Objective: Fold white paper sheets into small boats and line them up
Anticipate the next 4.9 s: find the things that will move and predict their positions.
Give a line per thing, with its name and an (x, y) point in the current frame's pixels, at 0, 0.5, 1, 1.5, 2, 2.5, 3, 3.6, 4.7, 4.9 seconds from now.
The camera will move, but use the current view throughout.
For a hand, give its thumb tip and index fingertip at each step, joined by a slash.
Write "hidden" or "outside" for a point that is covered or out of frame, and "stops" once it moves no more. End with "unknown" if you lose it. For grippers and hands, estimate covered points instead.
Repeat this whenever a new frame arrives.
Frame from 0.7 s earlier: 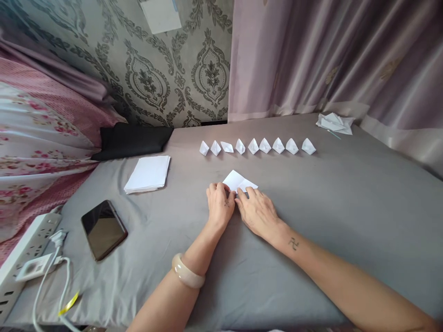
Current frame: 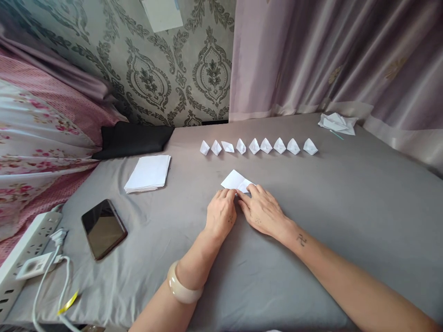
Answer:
folded white paper: (237, 183) (236, 181) (236, 188) (239, 194) (242, 191) (242, 190) (242, 189) (241, 189) (242, 190) (236, 191)
left hand: (230, 201)/(239, 196) (224, 191)/(230, 187) (226, 195)/(229, 183) (231, 211)/(240, 203) (242, 203)/(243, 204) (239, 195)/(238, 198) (239, 195)/(238, 199) (235, 195)/(234, 198) (238, 197)/(240, 195) (261, 218)/(247, 196)
right hand: (241, 201)/(237, 191) (241, 198)/(240, 185) (242, 202)/(239, 191) (258, 203)/(243, 200) (263, 206)/(246, 208) (265, 205)/(248, 208) (268, 205)/(244, 205) (265, 206)/(248, 210) (259, 204)/(246, 207) (259, 205)/(242, 205)

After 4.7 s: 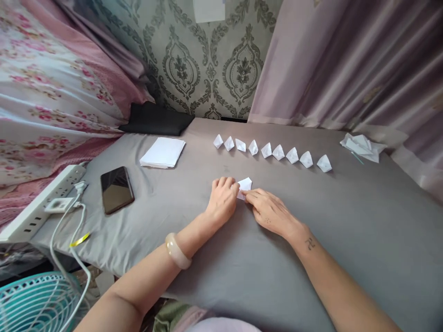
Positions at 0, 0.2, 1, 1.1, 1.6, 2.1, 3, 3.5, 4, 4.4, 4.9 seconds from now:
left hand: (239, 193)/(241, 192) (256, 218)/(247, 194) (225, 198)/(224, 190) (222, 191)/(223, 191) (227, 183)/(232, 176) (244, 196)/(242, 198) (242, 195)/(241, 181) (242, 196)/(239, 184) (242, 196)/(239, 184) (242, 196)/(239, 187) (241, 197)/(242, 183)
right hand: (257, 205)/(244, 204) (257, 205)/(241, 201) (259, 206)/(242, 202) (257, 206)/(243, 204) (248, 208)/(235, 198) (258, 197)/(245, 200) (250, 190)/(247, 183) (250, 190)/(246, 183) (250, 190)/(246, 184) (251, 191)/(246, 187) (251, 190)/(243, 184)

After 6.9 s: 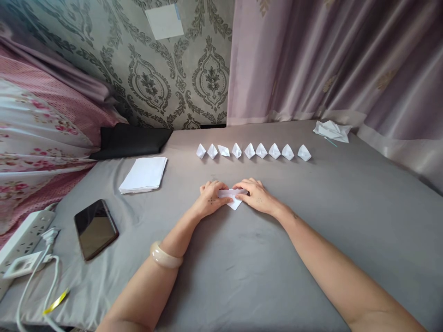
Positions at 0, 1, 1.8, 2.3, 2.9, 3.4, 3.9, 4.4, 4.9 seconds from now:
folded white paper: (234, 197) (233, 198) (232, 198) (232, 197) (234, 197) (234, 199) (234, 205) (234, 185) (232, 192)
left hand: (233, 199)/(228, 193) (229, 193)/(230, 195) (222, 197)/(226, 199) (212, 206)/(223, 204) (229, 195)/(222, 190) (230, 198)/(229, 190) (231, 200)/(229, 201) (228, 189)/(226, 193) (229, 199)/(225, 202)
right hand: (237, 195)/(232, 192) (235, 195)/(231, 195) (240, 198)/(236, 202) (254, 200)/(243, 201) (237, 194)/(241, 188) (237, 196)/(237, 194) (236, 201)/(239, 206) (241, 187)/(240, 192) (241, 197)/(239, 200)

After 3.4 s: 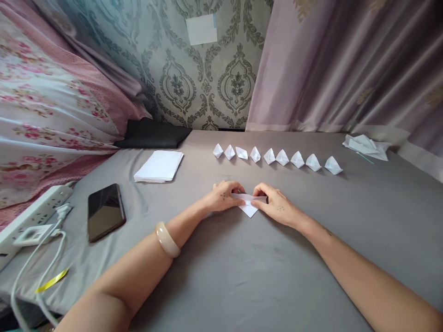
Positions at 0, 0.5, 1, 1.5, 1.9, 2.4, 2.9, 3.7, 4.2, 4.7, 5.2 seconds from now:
folded white paper: (249, 204) (251, 210) (253, 187) (249, 196) stops
left hand: (246, 202)/(244, 194) (249, 203)/(245, 204) (247, 191)/(242, 196) (244, 203)/(239, 206) (238, 199)/(236, 203) (236, 197)/(232, 201) (236, 197)/(230, 203) (234, 197)/(239, 191) (242, 209)/(241, 210) (231, 208)/(231, 211) (241, 201)/(240, 199)
right hand: (254, 202)/(254, 199) (254, 206)/(256, 212) (261, 191)/(258, 197) (259, 203)/(256, 206) (261, 202)/(259, 207) (261, 198)/(266, 207) (260, 198)/(270, 208) (265, 199)/(271, 203) (249, 211)/(245, 206) (254, 212)/(253, 207) (259, 207)/(258, 199)

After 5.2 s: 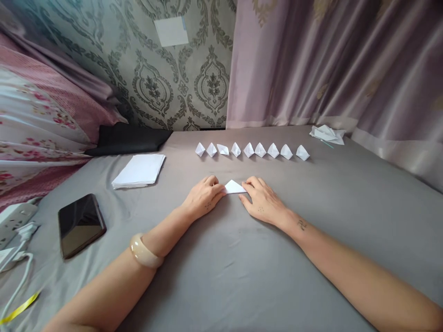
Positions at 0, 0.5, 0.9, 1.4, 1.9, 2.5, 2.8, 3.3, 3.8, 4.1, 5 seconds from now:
folded white paper: (234, 188) (239, 178) (246, 187) (238, 198) (236, 194) (236, 193) (236, 194) (236, 195) (236, 194) (236, 196) (237, 203)
left hand: (225, 193)/(225, 191) (225, 182)/(225, 185) (243, 192)/(238, 197) (237, 186)/(237, 189) (235, 183)/(240, 184) (234, 183)/(242, 181) (235, 184)/(243, 181) (238, 185)/(246, 183) (235, 183)/(238, 180) (233, 181)/(237, 181) (232, 182)/(232, 188)
right hand: (242, 196)/(241, 189) (243, 182)/(241, 181) (247, 182)/(243, 189) (238, 192)/(238, 192) (243, 188)/(235, 182) (240, 188)/(232, 178) (239, 183)/(233, 182) (238, 181)/(236, 187) (237, 182)/(233, 187) (236, 183)/(236, 190) (235, 184)/(233, 184)

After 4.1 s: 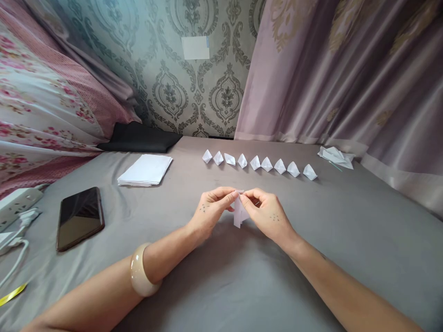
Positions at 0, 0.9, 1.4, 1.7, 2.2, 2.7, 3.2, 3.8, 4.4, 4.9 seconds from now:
folded white paper: (240, 209) (240, 217) (239, 218) (238, 218) (236, 219) (240, 220) (242, 222) (232, 207) (246, 195) (240, 204)
left hand: (238, 193)/(242, 193) (238, 194)/(237, 200) (237, 196)/(237, 200) (235, 196)/(235, 201) (236, 195)/(230, 200) (239, 198)/(236, 203) (240, 201)/(236, 204) (230, 194)/(225, 195) (237, 203)/(233, 206) (238, 194)/(239, 197)
right hand: (242, 196)/(240, 203) (240, 197)/(238, 196) (241, 199)/(233, 199) (245, 204)/(232, 197) (245, 204)/(235, 202) (238, 200)/(231, 206) (237, 202)/(236, 206) (247, 212)/(234, 192) (238, 200)/(241, 209) (234, 206)/(243, 217)

